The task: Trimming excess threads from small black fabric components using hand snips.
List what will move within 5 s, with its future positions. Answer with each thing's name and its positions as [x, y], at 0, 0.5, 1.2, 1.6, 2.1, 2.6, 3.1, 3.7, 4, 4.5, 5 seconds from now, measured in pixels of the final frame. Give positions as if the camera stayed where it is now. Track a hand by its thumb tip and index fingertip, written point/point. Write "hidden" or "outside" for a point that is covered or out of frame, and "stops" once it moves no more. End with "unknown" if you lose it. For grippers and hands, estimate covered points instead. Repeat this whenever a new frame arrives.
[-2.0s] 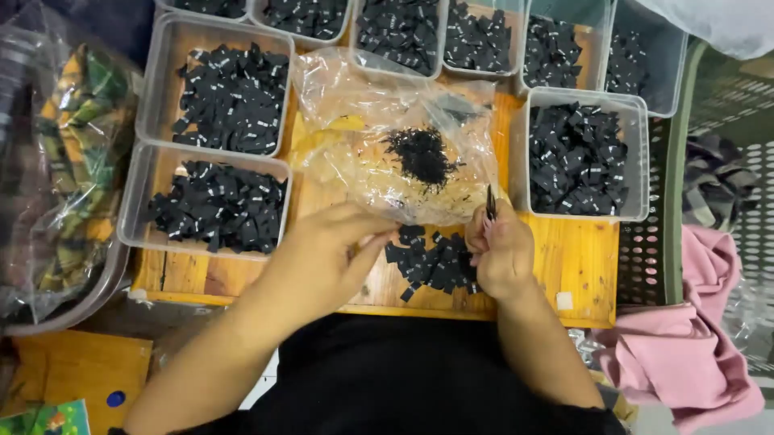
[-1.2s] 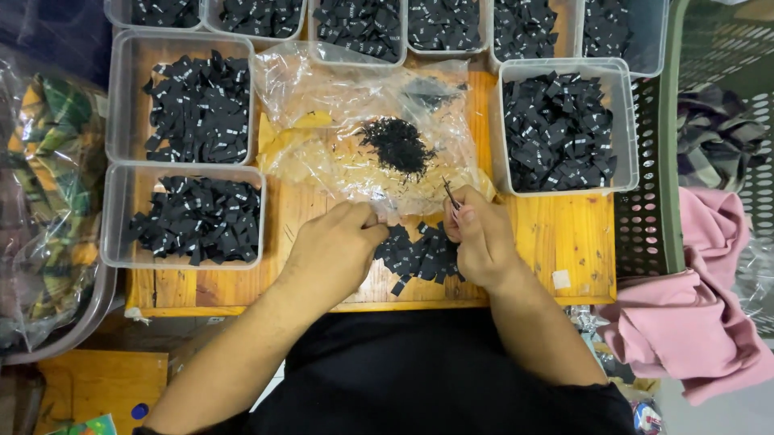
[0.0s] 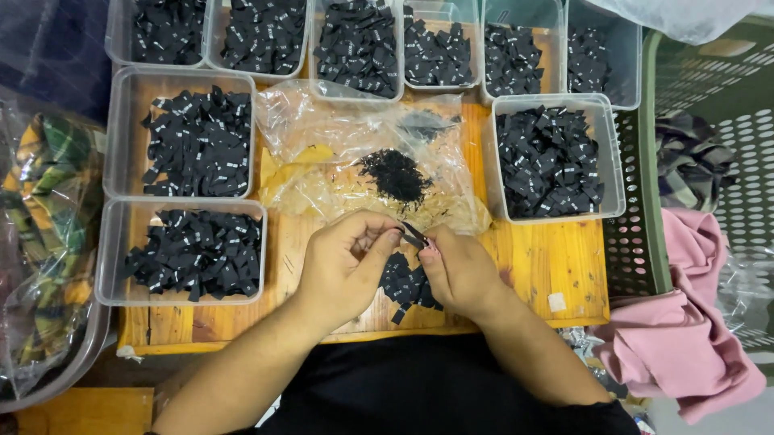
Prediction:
left hand: [392, 233]/[400, 227] [394, 235]/[401, 237] [394, 236]/[401, 238] [394, 235]/[400, 236] [396, 234]/[401, 236] [397, 238]/[399, 238] [398, 236]/[403, 238] [395, 241]/[399, 244] [397, 238]/[399, 244] [390, 229]/[402, 220] [396, 231]/[403, 225]
right hand: [425, 247]/[424, 246] [424, 253]/[422, 245] [425, 248]/[421, 247] [430, 244]/[427, 247] [426, 248]/[422, 245] [426, 250]/[423, 247] [427, 248]/[427, 248] [422, 255]/[423, 250] [423, 252]/[422, 250] [448, 239]/[432, 248] [447, 240]/[432, 249]

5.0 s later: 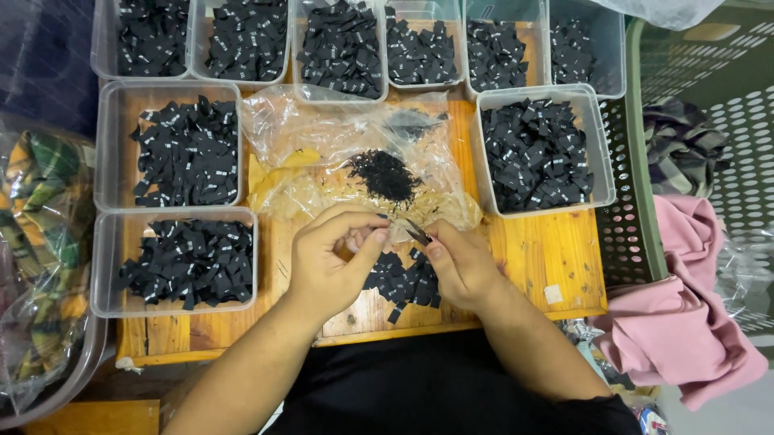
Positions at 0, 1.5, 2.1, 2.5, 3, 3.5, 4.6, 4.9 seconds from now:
pink-handled thread snips: [426, 239] [413, 238] [409, 240] [407, 240] [408, 241] [406, 239] [441, 229] [447, 230]
left hand: [383, 231]/[390, 224] [374, 223]/[376, 210] [378, 229]/[381, 218] [380, 232]/[383, 221] [380, 234]/[383, 225] [381, 233]/[382, 224] [358, 219]/[379, 205] [353, 221]/[374, 207]
right hand: [436, 237]/[422, 247] [419, 240]/[413, 246] [414, 240]/[409, 244] [414, 241]/[409, 246] [414, 241]/[409, 247] [411, 243]/[409, 250] [455, 227]/[428, 250] [461, 229]/[435, 250]

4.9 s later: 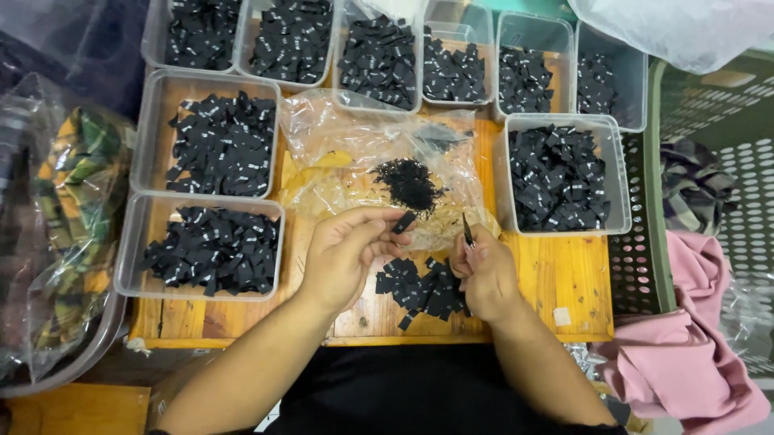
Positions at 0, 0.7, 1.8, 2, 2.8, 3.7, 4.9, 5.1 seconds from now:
small black fabric label: [404, 222] [284, 200] hidden hidden hidden hidden hidden hidden
small black fabric label: hidden hidden hidden hidden hidden [398, 276] [436, 222] [432, 224]
left hand: [381, 224]/[401, 212] [273, 213]/[279, 205] [165, 59]/[167, 53] [163, 70]/[182, 59] [386, 275]/[394, 269] [400, 278]/[407, 270] [431, 225]/[437, 216] [417, 223]/[430, 216]
right hand: [485, 241]/[454, 261] [454, 253]/[455, 262] [448, 257]/[455, 263] [449, 258]/[454, 261] [445, 258]/[454, 257] [446, 254]/[455, 257] [470, 243]/[440, 252] [471, 240]/[442, 255]

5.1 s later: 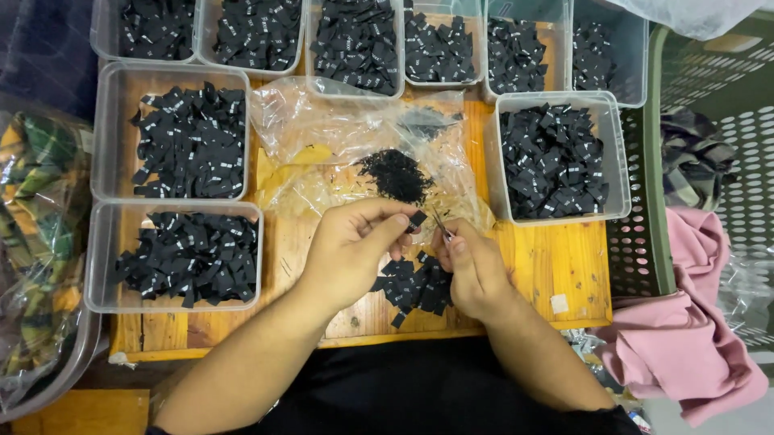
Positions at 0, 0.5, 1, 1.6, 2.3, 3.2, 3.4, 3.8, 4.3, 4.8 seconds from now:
small black fabric label: [417, 219] [421, 220] [403, 205] [409, 206] [427, 226] [427, 226] [428, 225] [425, 224] [419, 213] [411, 211]
left hand: [401, 219]/[415, 210] [414, 229]/[415, 214] [403, 210]/[391, 206] [407, 211]/[408, 189] [419, 225]/[422, 213] [421, 231]/[427, 223] [422, 231]/[428, 225] [422, 232]/[426, 224] [412, 218]/[420, 208] [398, 207]/[414, 200]

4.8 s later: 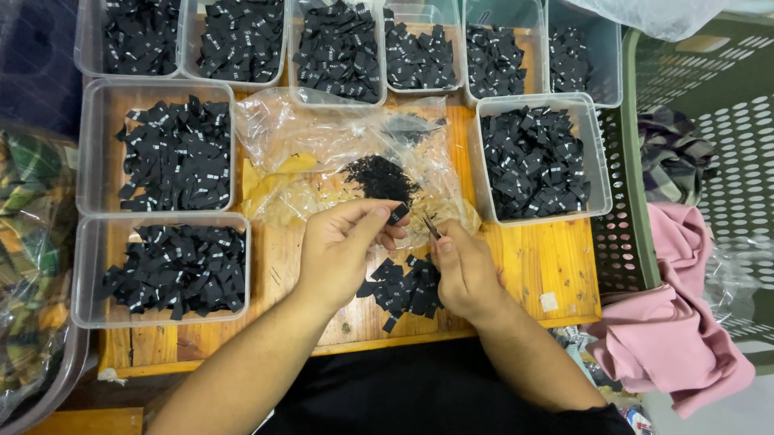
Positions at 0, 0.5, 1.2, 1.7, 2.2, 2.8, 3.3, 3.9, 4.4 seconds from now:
left hand: [385, 210]/[400, 203] [398, 216]/[399, 206] [391, 218]/[400, 207] [395, 224]/[401, 210] [397, 222]/[395, 213] [404, 228]/[387, 207] [405, 229]/[388, 209] [385, 216]/[388, 199] [395, 223]/[385, 203]
right hand: [451, 235]/[432, 255] [446, 235]/[431, 255] [448, 234]/[431, 254] [444, 235]/[427, 255] [433, 239]/[420, 249] [434, 241]/[418, 250] [433, 239]/[420, 249] [453, 231]/[429, 256] [431, 239]/[419, 248]

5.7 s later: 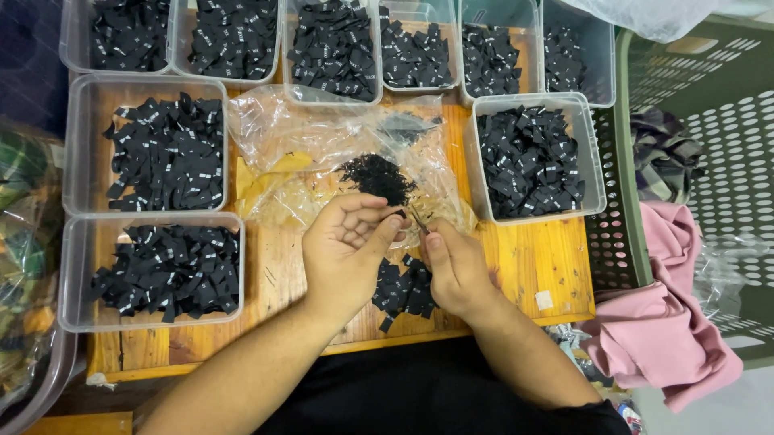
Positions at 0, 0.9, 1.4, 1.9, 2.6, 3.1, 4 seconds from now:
pink-handled thread snips: [426, 230] [427, 233] [421, 237] [419, 242] [418, 238] [436, 239] [438, 247]
small black fabric label: [402, 213] [362, 159] hidden hidden hidden hidden hidden
left hand: [393, 220]/[382, 202] [350, 169]/[358, 160] [303, 65]/[320, 66] [373, 162]/[401, 129] [362, 251]/[356, 182] [368, 249]/[373, 239] [354, 294]/[354, 288]
right hand: [438, 228]/[422, 255] [436, 237]/[423, 257] [428, 245]/[422, 256] [410, 250]/[416, 237] [406, 248]/[421, 233] [421, 248]/[432, 230] [430, 251]/[431, 240]

